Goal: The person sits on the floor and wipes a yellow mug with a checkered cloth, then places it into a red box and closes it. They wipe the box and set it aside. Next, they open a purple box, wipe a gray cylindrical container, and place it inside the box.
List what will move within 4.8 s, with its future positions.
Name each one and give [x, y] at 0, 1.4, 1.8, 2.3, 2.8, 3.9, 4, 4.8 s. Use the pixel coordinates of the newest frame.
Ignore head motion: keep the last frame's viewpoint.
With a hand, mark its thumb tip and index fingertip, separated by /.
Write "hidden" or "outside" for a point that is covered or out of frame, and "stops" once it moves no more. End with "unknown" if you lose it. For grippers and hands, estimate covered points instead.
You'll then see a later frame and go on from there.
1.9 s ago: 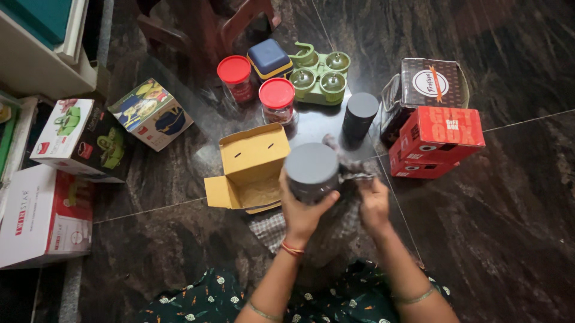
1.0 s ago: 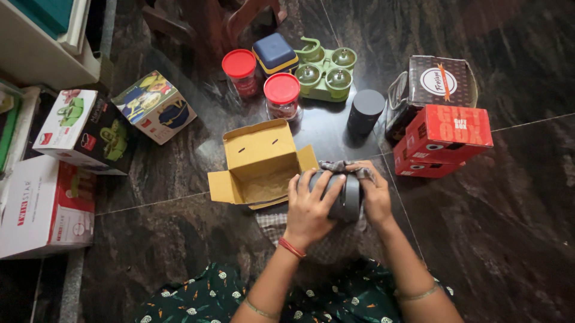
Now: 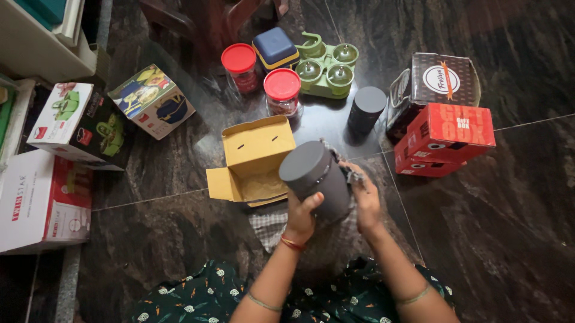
gray cylindrical container: [315, 180] [312, 166] [321, 179] [323, 173] [309, 162] [322, 174] [316, 170] [337, 169]
left hand: [320, 194]/[308, 167] [336, 184]/[288, 157] [338, 199]/[310, 167] [334, 190]/[299, 157] [333, 179]/[286, 151] [342, 187]/[301, 163] [335, 180]/[297, 161] [334, 179]/[303, 150]
right hand: [354, 177]/[343, 166] [355, 182]/[350, 165] [360, 176]/[352, 163] [355, 183]/[362, 155] [342, 193]/[343, 167] [350, 187]/[354, 160] [346, 191]/[345, 165] [373, 176]/[364, 163]

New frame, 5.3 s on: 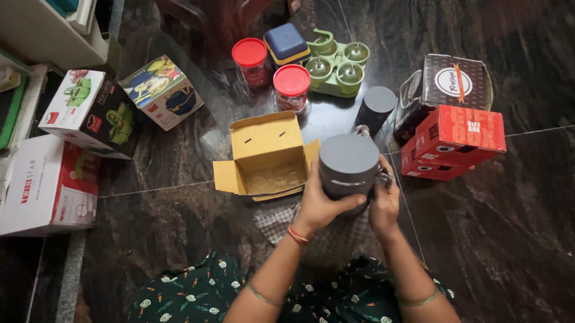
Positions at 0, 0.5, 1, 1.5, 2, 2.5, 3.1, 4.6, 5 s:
gray cylindrical container: [349, 172] [306, 150] [349, 178] [322, 168] [346, 194] [328, 156] [320, 162] [308, 166] [302, 169]
checkered cloth: [334, 229] [326, 214] [340, 228] [335, 217] [318, 209] stops
left hand: [362, 198]/[330, 148] [329, 162]/[294, 145] [361, 206]/[329, 155] [343, 187]/[298, 152] [334, 226]/[317, 171] [288, 186]/[277, 171] [286, 181]/[285, 176] [295, 197]/[294, 193] [295, 196]/[295, 194]
right hand: [378, 176]/[375, 154] [340, 193]/[337, 167] [390, 172]/[390, 158] [360, 175]/[365, 161] [335, 214]/[361, 160] [314, 171]/[349, 143] [308, 166]/[336, 146] [299, 185]/[305, 156] [307, 176]/[307, 157]

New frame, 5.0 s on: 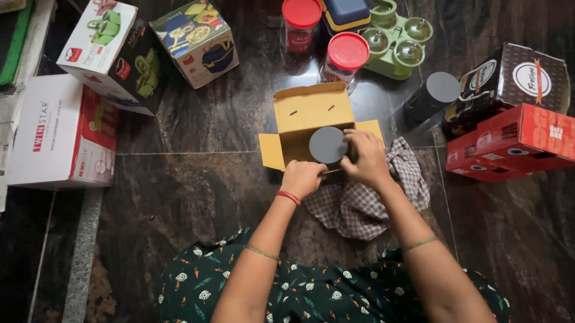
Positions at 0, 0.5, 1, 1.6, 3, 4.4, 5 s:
gray cylindrical container: [432, 97] [432, 97] [432, 97] [432, 97] [432, 97] [401, 169] [366, 158]
left hand: [323, 176]/[323, 174] [325, 174]/[321, 173] [321, 173]/[321, 173] [325, 177]/[322, 168] [392, 203]/[383, 167] [411, 199]/[390, 143] [392, 182]/[350, 134]
right hand: [344, 158]/[348, 139] [329, 164]/[333, 132] [334, 165]/[334, 132] [340, 162]/[340, 141] [407, 125]/[436, 102] [419, 173]/[423, 146] [385, 167]/[397, 160]

